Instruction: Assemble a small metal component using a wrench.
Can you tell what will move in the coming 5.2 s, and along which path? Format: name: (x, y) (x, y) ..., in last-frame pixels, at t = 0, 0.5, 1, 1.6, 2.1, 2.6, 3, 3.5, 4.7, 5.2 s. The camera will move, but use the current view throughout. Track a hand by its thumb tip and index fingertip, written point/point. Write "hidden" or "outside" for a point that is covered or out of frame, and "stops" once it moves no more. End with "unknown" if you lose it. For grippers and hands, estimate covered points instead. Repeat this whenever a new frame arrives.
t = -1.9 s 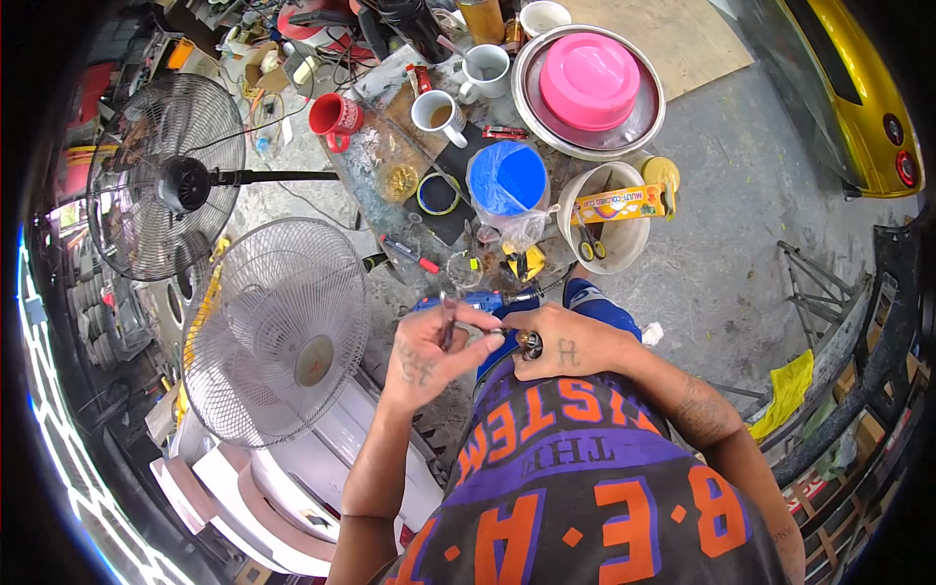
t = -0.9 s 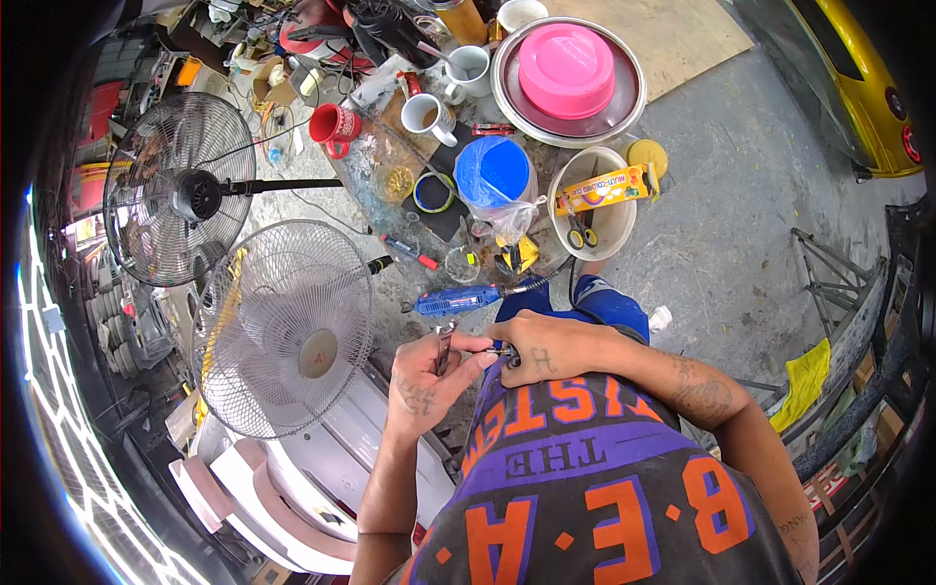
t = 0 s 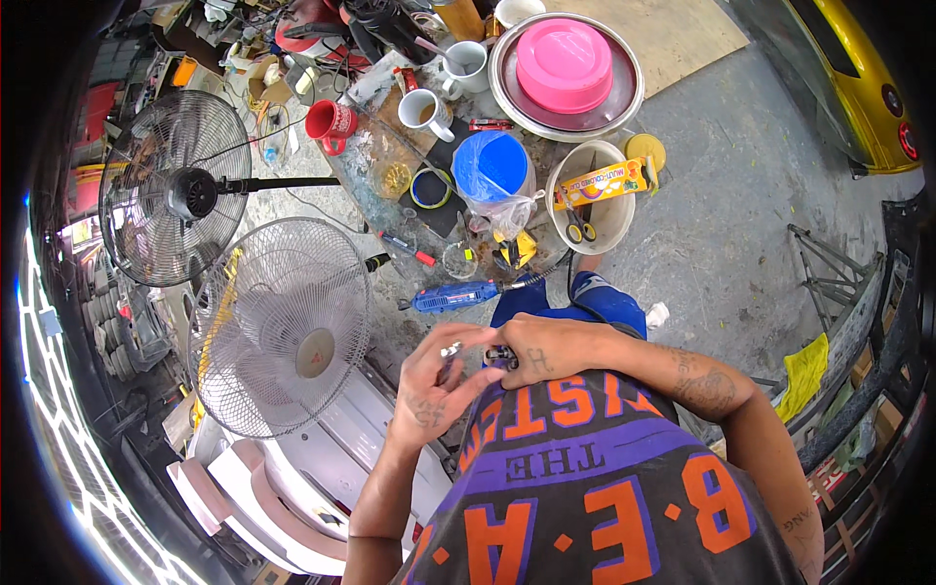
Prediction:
small silver wrench: (449, 355) (478, 346) (487, 357) (500, 364) (501, 376) (444, 342) (430, 244) (425, 228) (447, 343) (412, 352)
black rotary tool handpiece: (503, 357) (504, 357) (512, 358) (523, 359) (531, 356) (497, 353) (532, 340) (555, 333) hidden (461, 363)
left hand: (499, 371)/(494, 346) (503, 366)/(492, 351) (501, 376)/(494, 347) (513, 373)/(511, 347) (521, 377)/(514, 357) (473, 358)/(470, 339) (438, 254)/(445, 252) (438, 234)/(439, 237) (480, 369)/(472, 353) (437, 370)/(436, 357)
right hand: (511, 382)/(518, 361) (508, 379)/(515, 358) (510, 382)/(514, 361) (530, 384)/(523, 365) (532, 389)/(530, 366) (491, 379)/(488, 356) (508, 364)/(498, 346) (525, 353)/(516, 335) (475, 407)/(467, 352) (453, 388)/(444, 360)

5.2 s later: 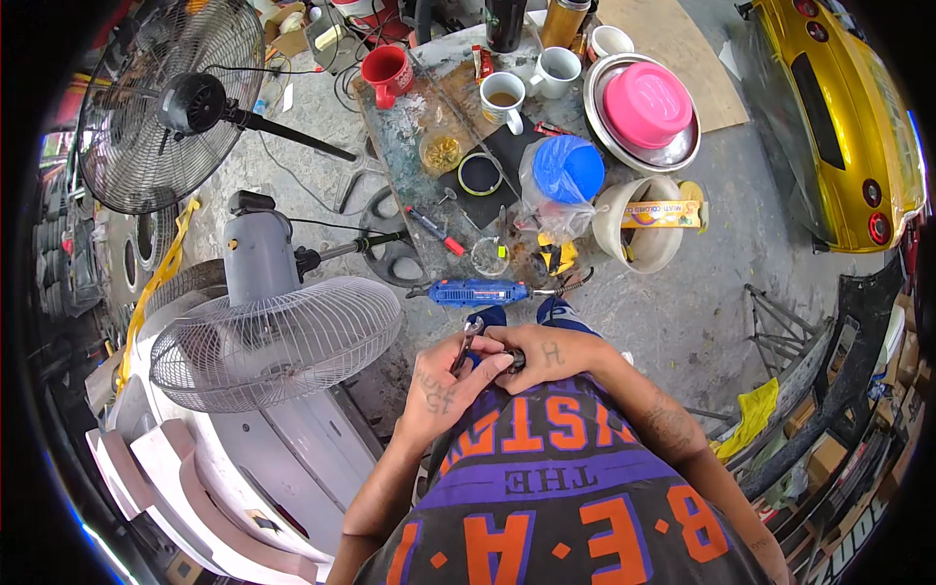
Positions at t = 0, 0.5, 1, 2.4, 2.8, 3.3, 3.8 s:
small silver wrench: (467, 341) (475, 333) (461, 321) (552, 310) (457, 233) (444, 213) (431, 197)
black rotary tool handpiece: (513, 360) (519, 352) (543, 332) (591, 315) (602, 293) (618, 287) (618, 298)
left hand: (498, 363)/(494, 350) (504, 358)/(500, 337) (507, 348)/(501, 325) (572, 333)/(561, 318) (471, 245)/(462, 246) (464, 228)/(456, 229) (448, 209)/(441, 207)
right hand: (506, 385)/(487, 355) (510, 382)/(488, 356) (531, 364)/(524, 339) (600, 292)/(589, 291) (619, 249)/(605, 258) (637, 254)/(624, 262) (636, 266)/(621, 274)

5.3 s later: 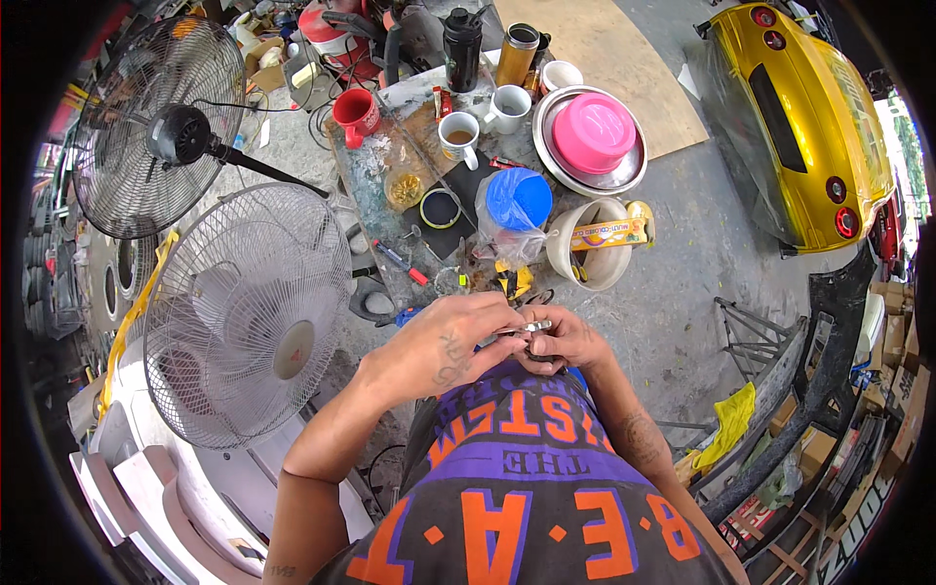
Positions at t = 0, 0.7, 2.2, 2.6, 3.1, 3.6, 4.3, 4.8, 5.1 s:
small silver wrench: (526, 328) (512, 338) (475, 374) (471, 378) (469, 398) (482, 405) (477, 392) (478, 387) (484, 392)
black rotary tool handpiece: (537, 348) (524, 353) (502, 373) (506, 377) (506, 390) (512, 388) (512, 391) (517, 389) (520, 387)
left hand: (519, 344)/(520, 328) (494, 349)/(507, 332) (485, 377)/(486, 363) (473, 395)/(461, 387) (471, 412)/(464, 402) (478, 409)/(477, 400) (475, 402)/(471, 391) (478, 400)/(478, 388) (475, 400)/(478, 386)
right hand: (535, 345)/(531, 344) (513, 347)/(510, 346) (498, 383)/(495, 375) (492, 393)/(477, 388) (494, 408)/(477, 404) (498, 404)/(487, 407) (498, 400)/(484, 391) (502, 400)/(492, 390) (501, 404)/(501, 388)

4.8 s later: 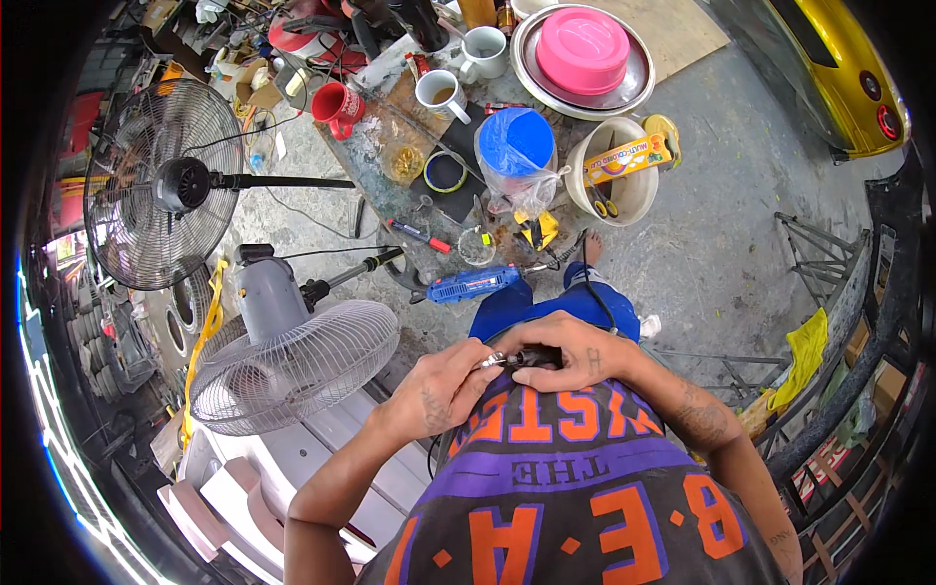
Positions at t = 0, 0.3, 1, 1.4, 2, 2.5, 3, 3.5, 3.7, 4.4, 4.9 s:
small silver wrench: (491, 360) (499, 365) (497, 372) (498, 366) (489, 359) (468, 336) (473, 264) (415, 199) (410, 203) (533, 209) (544, 201)
black rotary tool handpiece: (537, 357) (540, 354) (544, 363) (542, 359) (543, 355) (545, 344) (577, 302) (619, 265) (625, 254) (613, 234) (609, 225)
left hand: (493, 374)/(492, 361) (490, 375)/(492, 358) (501, 379)/(498, 368) (499, 379)/(496, 368) (499, 375)/(485, 373) (495, 364)/(482, 350) (504, 277)/(497, 273) (435, 198)/(422, 204) (440, 200)/(439, 207) (585, 226)/(585, 221) (605, 224)/(601, 223)
right hand: (519, 372)/(510, 361) (521, 375)/(520, 357) (522, 380)/(524, 368) (520, 380)/(522, 367) (522, 376)/(521, 361) (523, 363)/(524, 350) (566, 280)/(564, 287) (626, 210)/(607, 218) (638, 198)/(619, 206) (623, 176)/(601, 188) (617, 174)/(595, 187)

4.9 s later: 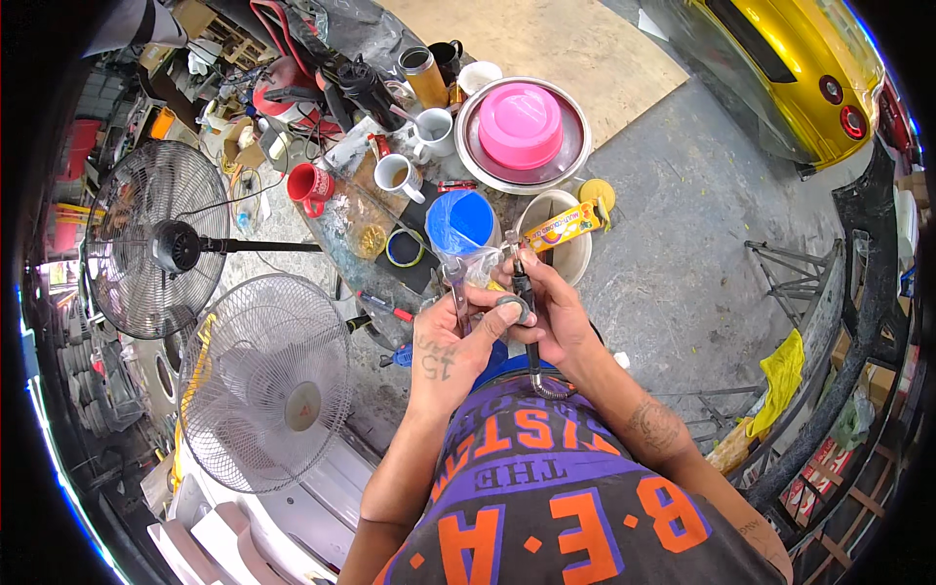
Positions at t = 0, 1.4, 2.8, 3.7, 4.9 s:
small silver wrench: (458, 291) (475, 290) (510, 262) (491, 279) (412, 299)
black rotary tool handpiece: (525, 301) (555, 291) (565, 282) (545, 301) (523, 292)
small gray disc bit: (510, 309) (528, 298) (553, 275) (539, 295) hidden
left hand: (510, 305)/(510, 304) (525, 292)/(516, 295) (548, 267)/(543, 277) (530, 285)/(520, 290) (420, 295)/(414, 298)
right hand: (530, 255)/(512, 268) (561, 240)/(529, 252) (569, 242)/(557, 255) (540, 258)/(538, 263) (519, 260)/(525, 268)

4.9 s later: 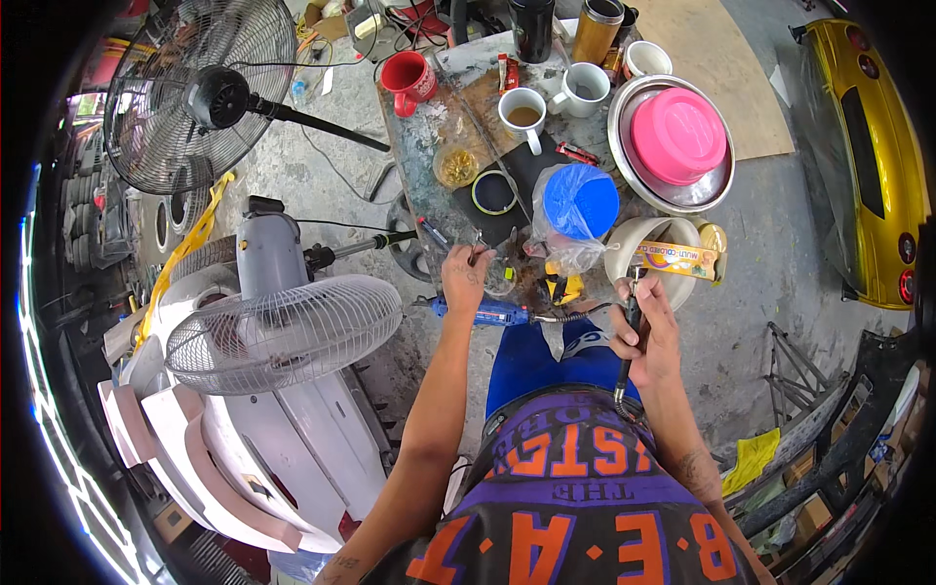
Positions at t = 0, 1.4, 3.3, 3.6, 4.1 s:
small silver wrench: (475, 249) (617, 299) (574, 296) (556, 302) (582, 355)
black rotary tool handpiece: (632, 319) (661, 325) (642, 350) (633, 345) (613, 350)
left hand: (486, 248)/(477, 247) (651, 316)/(641, 312) (631, 329)/(607, 328) (578, 337)/(574, 324) (569, 387)/(562, 360)
right hand: (644, 286)/(644, 294) (677, 274)/(668, 275) (620, 357)/(625, 338) (619, 358)/(623, 336) (586, 351)/(606, 328)

